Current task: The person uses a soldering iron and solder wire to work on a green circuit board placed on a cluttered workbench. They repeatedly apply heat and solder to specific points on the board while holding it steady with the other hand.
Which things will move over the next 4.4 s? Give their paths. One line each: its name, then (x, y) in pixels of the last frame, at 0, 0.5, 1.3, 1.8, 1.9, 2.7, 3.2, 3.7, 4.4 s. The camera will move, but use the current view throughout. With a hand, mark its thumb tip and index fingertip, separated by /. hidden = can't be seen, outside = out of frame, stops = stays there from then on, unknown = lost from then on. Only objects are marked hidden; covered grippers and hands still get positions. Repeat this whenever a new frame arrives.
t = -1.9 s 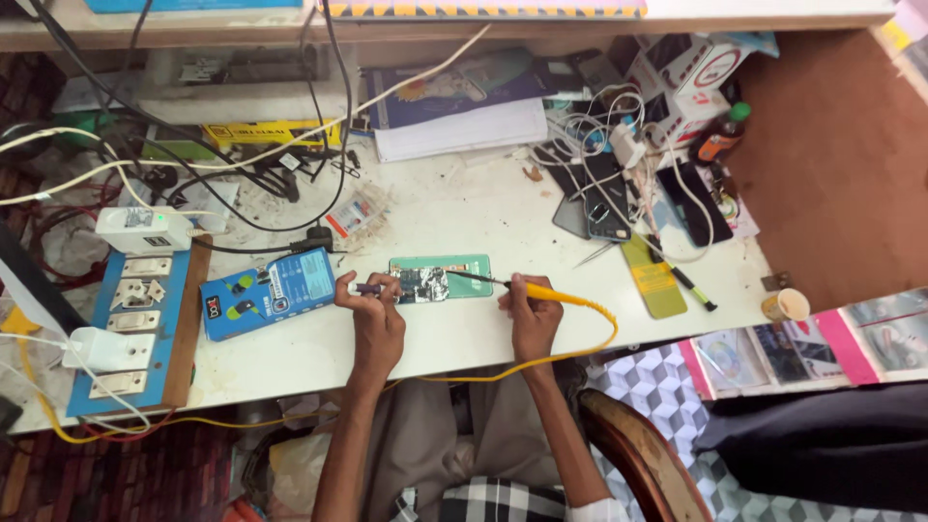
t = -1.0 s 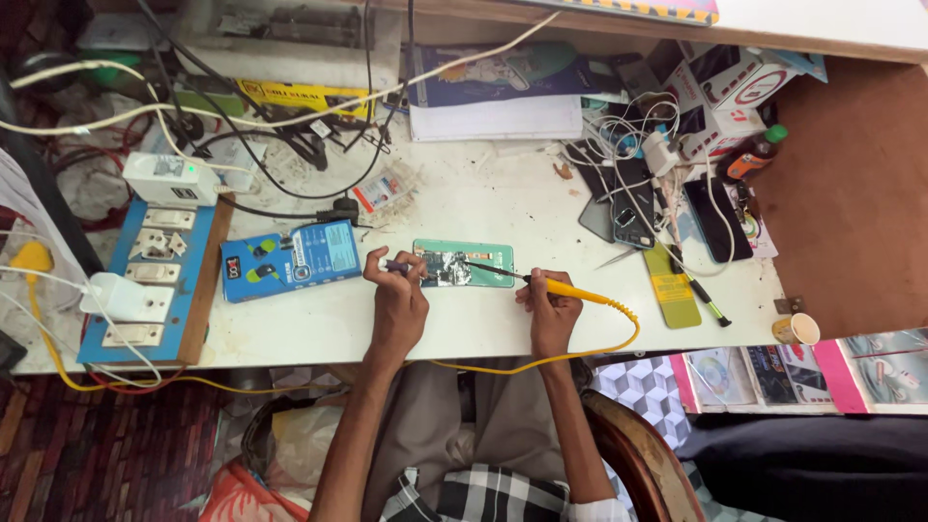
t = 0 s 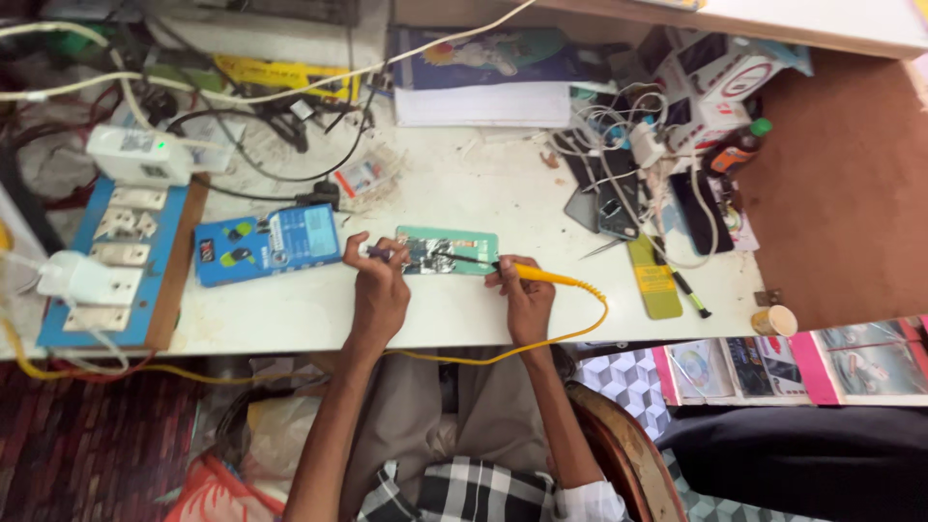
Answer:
left hand: (398, 257)/(375, 240) (402, 254)/(377, 239) (398, 259)/(380, 238) (401, 258)/(381, 240) (401, 258)/(381, 241) (402, 258)/(380, 241) (402, 254)/(378, 238) (403, 256)/(381, 238) (406, 258)/(394, 240)

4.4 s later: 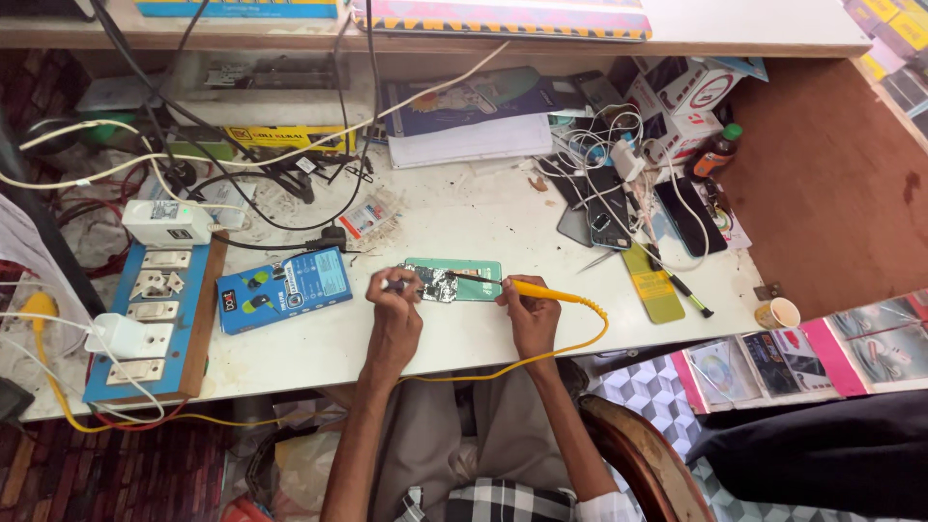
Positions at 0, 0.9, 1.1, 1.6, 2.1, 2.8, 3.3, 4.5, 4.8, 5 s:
yellow soldering iron: (523, 289) (538, 292) stops
right hand: (508, 282)/(507, 282) (524, 282)/(524, 286) stops

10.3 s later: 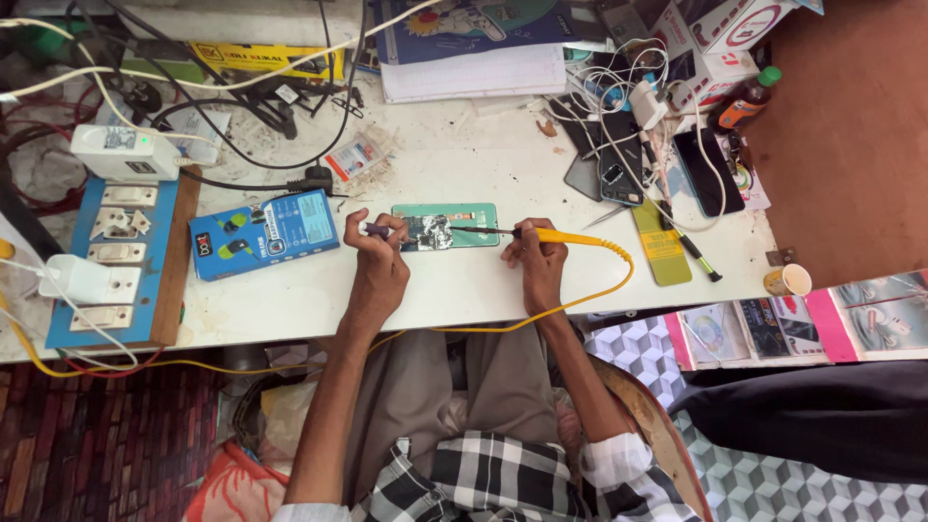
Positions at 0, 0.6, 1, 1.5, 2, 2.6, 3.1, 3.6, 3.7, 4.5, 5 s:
small purple screwdriver: (378, 231) (381, 231) (376, 214) stops
left hand: (391, 242)/(375, 216) (395, 241)/(382, 220) (396, 215)/(375, 197) (398, 211)/(378, 193) (397, 216)/(378, 194) (394, 221)/(376, 195) (397, 222)/(375, 196) (392, 219)/(372, 197) stops

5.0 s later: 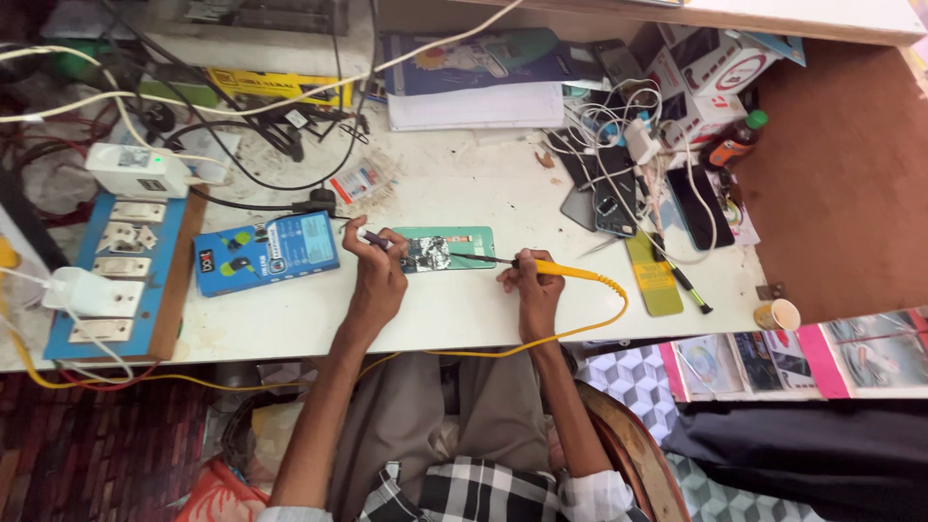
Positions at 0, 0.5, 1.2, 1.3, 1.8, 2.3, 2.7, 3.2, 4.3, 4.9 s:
right hand: (526, 252)/(517, 261) (524, 253)/(516, 258) (509, 251)/(503, 255) (511, 253)/(505, 255) (525, 251)/(516, 257) (525, 251)/(516, 259) (526, 248)/(516, 257) (526, 253)/(518, 262) (549, 259)/(536, 255) (529, 258)/(522, 264)

